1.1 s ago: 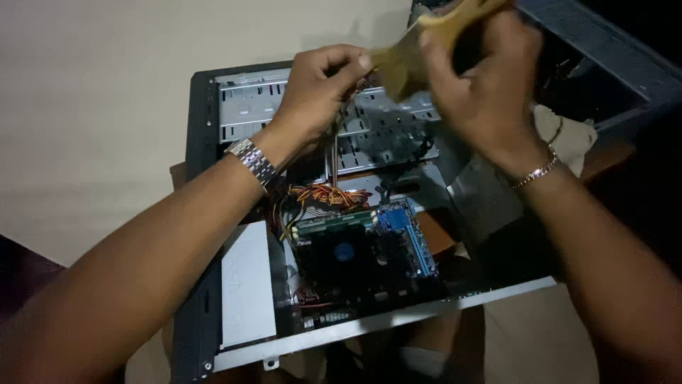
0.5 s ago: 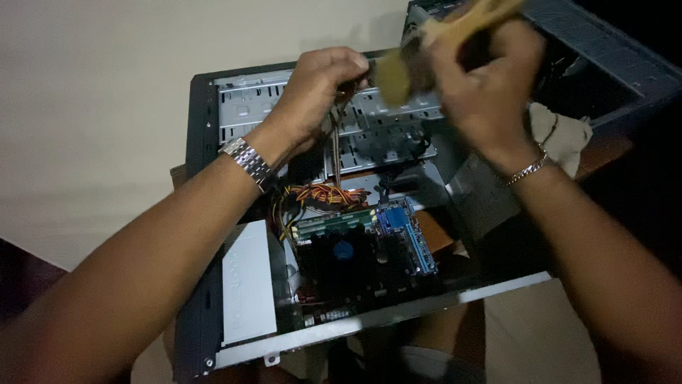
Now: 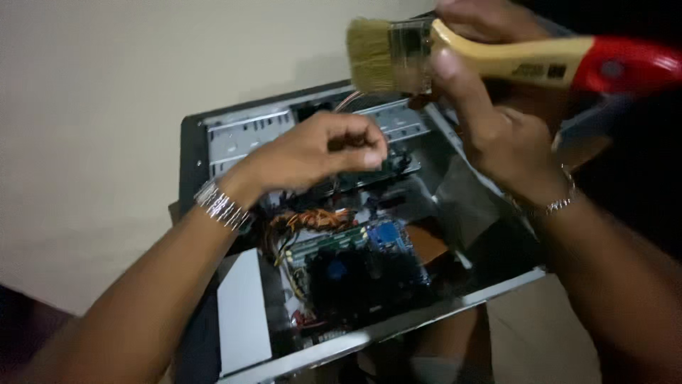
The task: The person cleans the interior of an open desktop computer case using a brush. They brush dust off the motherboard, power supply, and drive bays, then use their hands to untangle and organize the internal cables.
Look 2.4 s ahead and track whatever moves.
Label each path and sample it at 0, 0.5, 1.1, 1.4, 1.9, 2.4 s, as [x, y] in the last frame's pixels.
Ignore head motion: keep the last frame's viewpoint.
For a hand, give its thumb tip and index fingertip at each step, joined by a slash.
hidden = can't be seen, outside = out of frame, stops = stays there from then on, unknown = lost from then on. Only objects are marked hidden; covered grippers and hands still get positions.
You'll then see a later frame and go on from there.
paintbrush with yellow and red handle: [511, 61] [498, 174] [437, 200] [431, 182] [456, 168] [382, 139]
black cable with connector: [396, 163] [357, 199] [342, 193] [333, 185] [317, 176] [311, 165]
left hand: [380, 160]/[385, 163] [348, 206]/[361, 187] [335, 184]/[348, 183] [332, 179]/[339, 178] [324, 175]/[329, 169] [307, 165]/[312, 158]
right hand: [440, 60]/[451, 13] [453, 189]/[429, 161] [421, 217]/[393, 189] [406, 208]/[385, 176] [424, 189]/[400, 146] [368, 157]/[353, 129]

